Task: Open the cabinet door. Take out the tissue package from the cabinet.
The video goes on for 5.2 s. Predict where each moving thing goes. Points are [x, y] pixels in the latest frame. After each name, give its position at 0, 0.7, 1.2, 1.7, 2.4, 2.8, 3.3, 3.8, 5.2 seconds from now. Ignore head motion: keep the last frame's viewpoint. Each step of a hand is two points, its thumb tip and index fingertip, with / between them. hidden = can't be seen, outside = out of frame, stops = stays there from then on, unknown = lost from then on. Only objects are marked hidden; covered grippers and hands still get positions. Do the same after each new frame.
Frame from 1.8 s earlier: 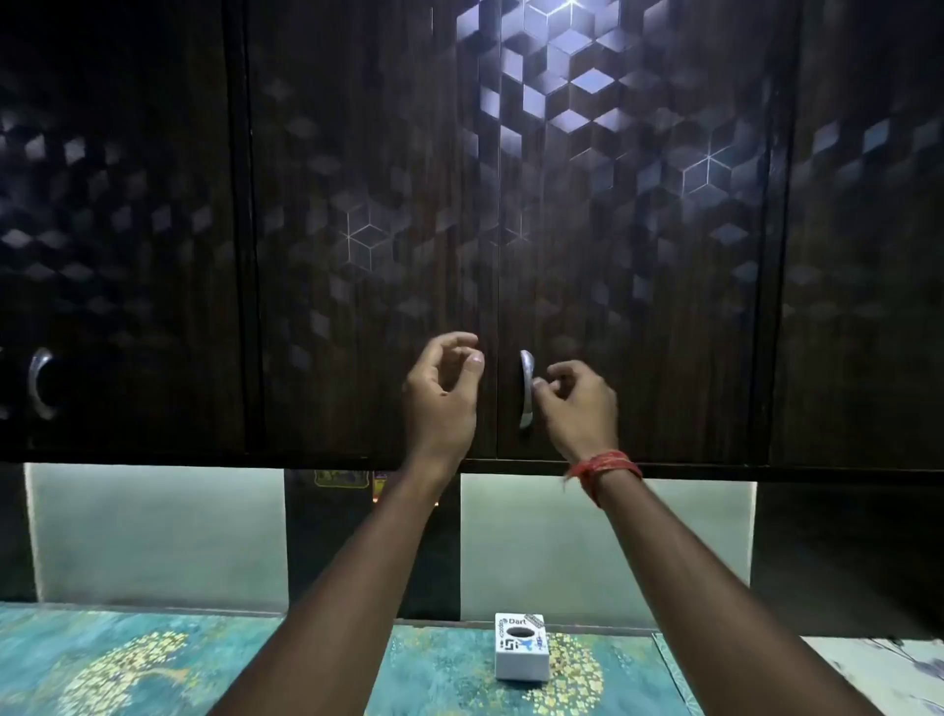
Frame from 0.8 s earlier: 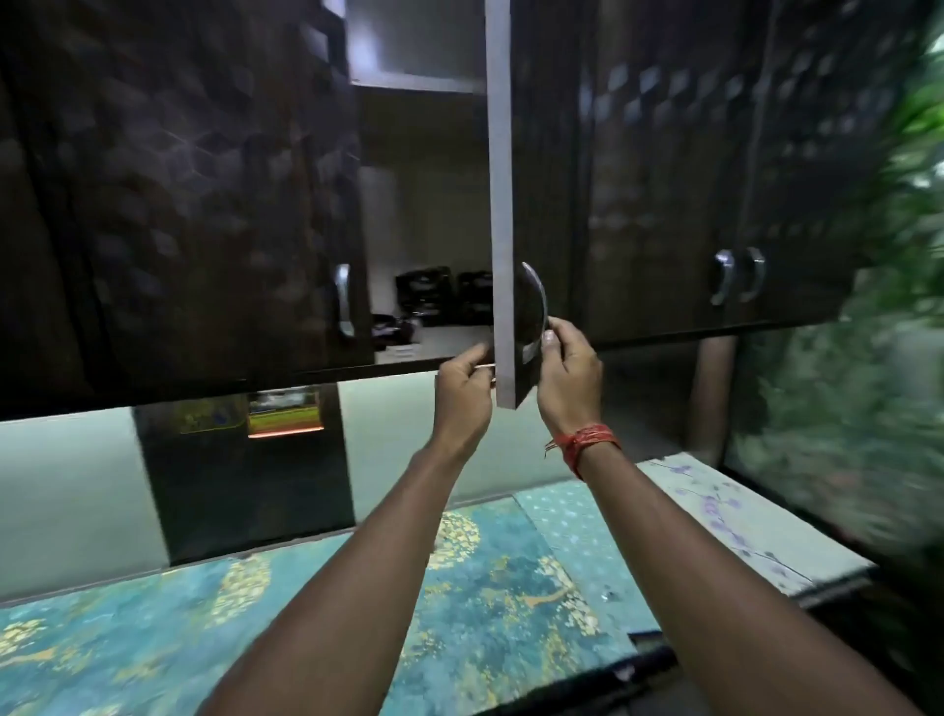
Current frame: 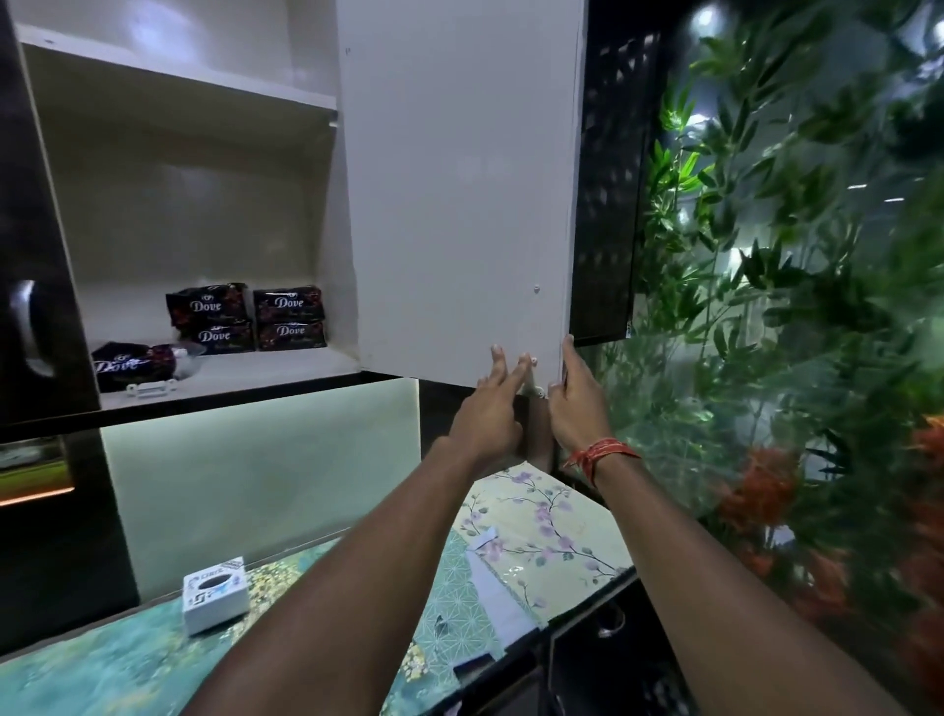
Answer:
dark cabinet door with silver handle: [460, 192] [230, 313] [230, 313] [230, 313] [230, 313] [230, 313] [230, 313] [230, 313] hidden
dark cabinet door with silver handle: [32, 244] [32, 244] outside outside outside outside outside outside hidden
black and clear Dove tissue wrapper: [142, 365] [142, 365] [142, 365] [142, 365] [142, 365] [142, 365] [142, 365] [140, 365] [131, 668]
left hand: [504, 425]/[527, 355] [28, 340]/[12, 308] [20, 349]/[33, 340] outside unknown
right hand: [555, 384]/[565, 335] [149, 341]/[137, 325] [78, 337]/[44, 340] outside unknown

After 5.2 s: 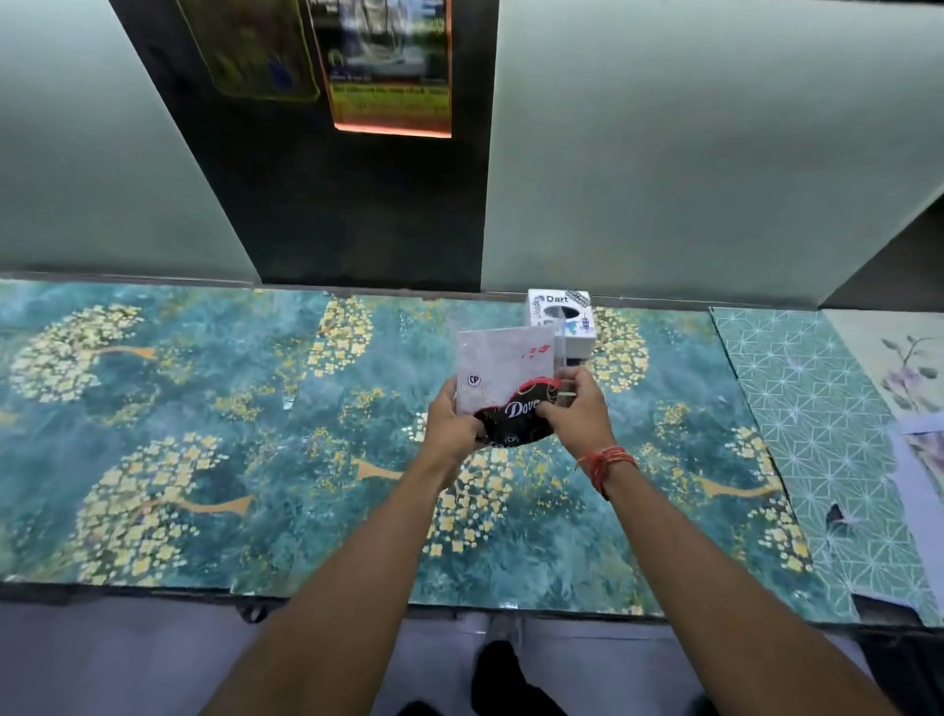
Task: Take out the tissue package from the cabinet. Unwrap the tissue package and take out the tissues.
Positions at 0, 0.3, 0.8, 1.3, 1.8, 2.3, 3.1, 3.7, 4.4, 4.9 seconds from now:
black and clear Dove tissue wrapper: [509, 399] [488, 394] [472, 396] [468, 392] [467, 398] [477, 419] [450, 404] [433, 395] stops
stack of white tissues: [504, 368] [491, 374] [479, 388] [475, 387] [476, 392] [485, 403] [490, 378] [480, 420] stops
white printed tissue box: [562, 320] [562, 320] [562, 320] [562, 320] [562, 320] [562, 320] [562, 320] [559, 320] [522, 334] [523, 360]
gray square tissue box base: hidden hidden hidden hidden hidden hidden hidden hidden [490, 313] [489, 334]
left hand: [485, 437]/[481, 382] [459, 420]/[463, 389] [451, 419]/[458, 395] [449, 414]/[459, 397] [437, 422]/[451, 408] [436, 420]/[456, 410] [425, 395]/[424, 394] [466, 342]/[457, 319] [505, 332]/[492, 312] [517, 355]/[492, 326]
right hand: [537, 407]/[551, 381] [538, 341]/[549, 330] [486, 381]/[498, 347] [488, 378]/[498, 347] [487, 388]/[497, 369] [485, 414]/[509, 411] [497, 366]/[496, 359] [548, 336]/[556, 303] [538, 314]/[524, 325] [539, 302]/[527, 332]

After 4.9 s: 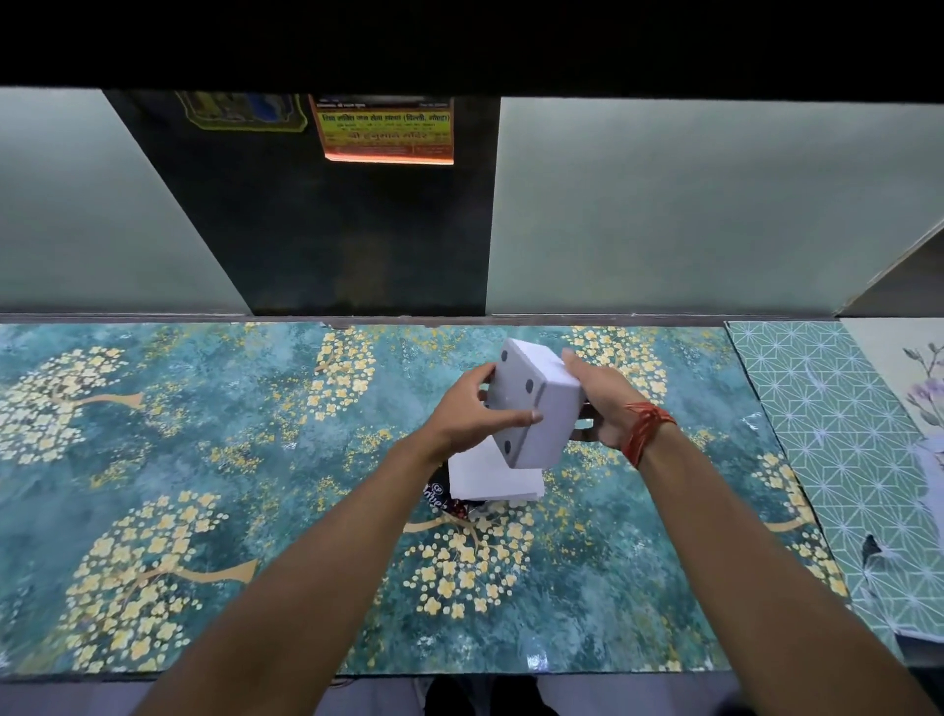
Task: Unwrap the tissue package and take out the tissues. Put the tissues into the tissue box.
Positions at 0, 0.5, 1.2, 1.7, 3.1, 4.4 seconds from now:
stack of white tissues: [494, 472] [494, 472] [494, 472] [494, 472] [539, 413] [597, 442]
white printed tissue box: [541, 403] [527, 387] [588, 396] [590, 444] [585, 459] [585, 459]
gray square tissue box base: [515, 402] [496, 396] [406, 416] [405, 429] [397, 433] [397, 433]
left hand: [541, 411]/[507, 369] [509, 382]/[508, 402] [372, 397]/[402, 410] [401, 441]/[376, 449] [532, 424]/[537, 419] [573, 442]/[544, 425]
right hand: [561, 348]/[547, 380] [538, 375]/[530, 368] [633, 388]/[608, 388] [622, 442]/[609, 449] [558, 404]/[561, 396] [615, 444]/[631, 435]

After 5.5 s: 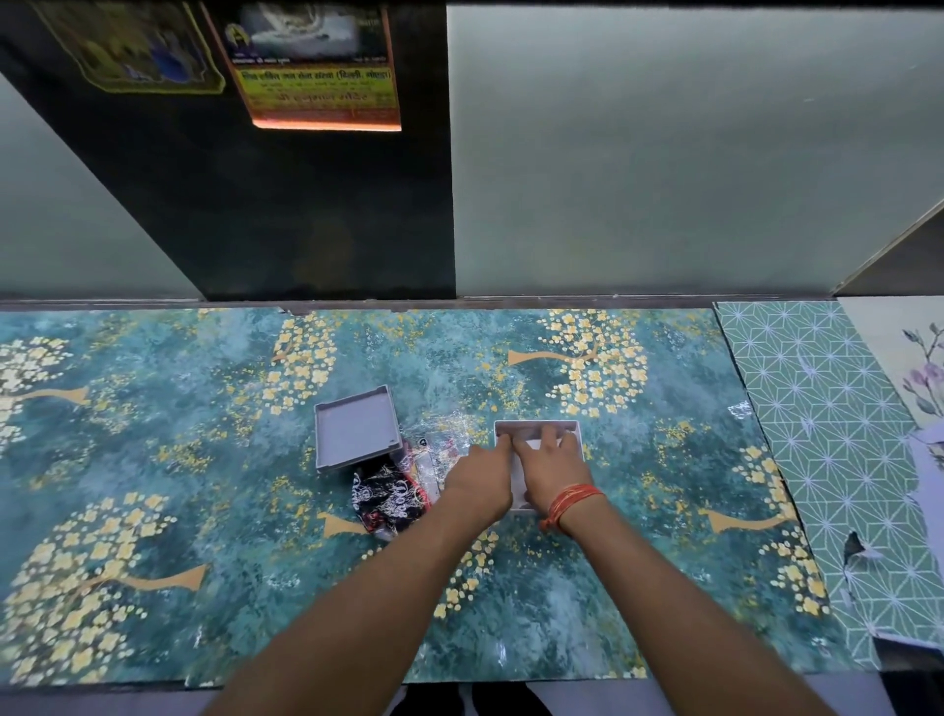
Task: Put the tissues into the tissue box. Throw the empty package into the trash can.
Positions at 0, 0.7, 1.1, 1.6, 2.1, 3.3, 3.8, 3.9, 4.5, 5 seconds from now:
stack of white tissues: [527, 465] [507, 469] [529, 480] [529, 480] hidden hidden hidden hidden hidden hidden
white printed tissue box: [538, 465] [538, 465] [538, 465] [538, 465] [538, 465] [536, 479] [517, 427] [515, 422] [500, 352] [497, 327]
gray square tissue box base: [357, 428] [357, 428] [357, 425] [510, 409] [539, 465] [537, 465] hidden hidden hidden hidden
left hand: [501, 491]/[503, 439] [441, 418]/[437, 406] [374, 452]/[370, 445] [463, 402]/[478, 408] [501, 463]/[510, 472] [508, 468]/[505, 440] [487, 414]/[470, 407] [479, 418]/[465, 396] [471, 357]/[478, 348] [461, 335]/[443, 326]
right hand: [532, 481]/[515, 434] [522, 464]/[515, 435] [422, 426]/[422, 412] [555, 398]/[556, 392] [585, 454]/[580, 469] [566, 472]/[568, 457] [568, 432]/[565, 429] [560, 409]/[552, 422] [525, 346]/[523, 343] [520, 337]/[540, 327]

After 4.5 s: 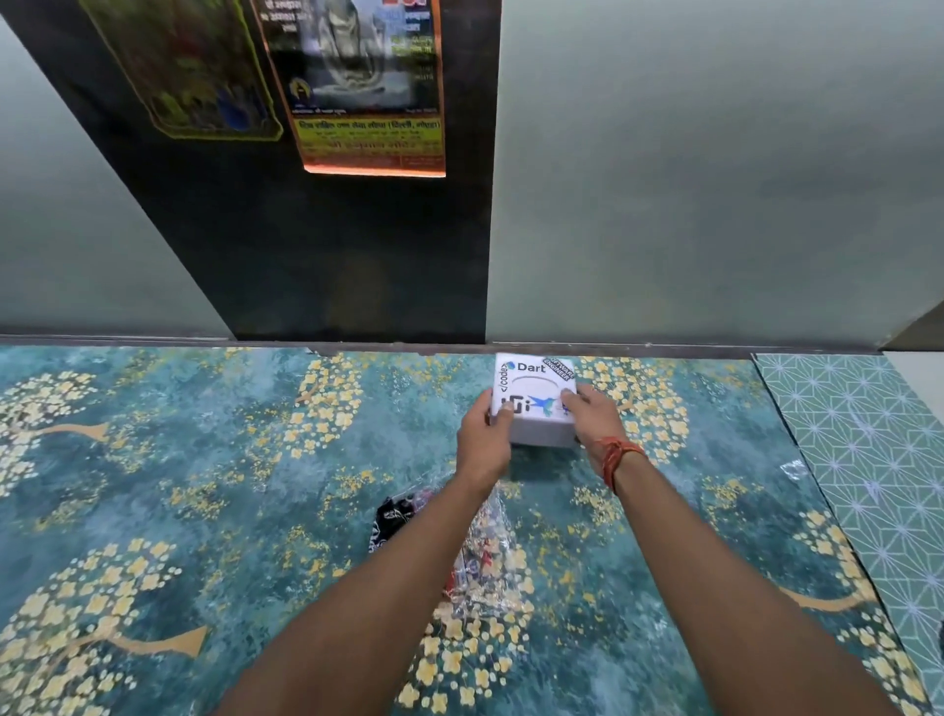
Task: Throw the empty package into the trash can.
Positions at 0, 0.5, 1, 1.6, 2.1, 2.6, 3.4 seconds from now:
black and clear Dove tissue wrapper: [469, 552] [469, 552] [440, 591] [451, 583] outside outside outside
white printed tissue box: [535, 399] [530, 372] stops
left hand: [507, 402]/[513, 393] [494, 380]/[474, 370] [416, 510]/[426, 509] [412, 525]/[413, 507] [410, 562]/[426, 574] [552, 638]/[557, 605] outside
right hand: [562, 393]/[558, 389] [557, 383]/[576, 374] [528, 546]/[573, 541] [535, 523]/[534, 499] [572, 542]/[571, 545] [614, 543]/[586, 562] outside

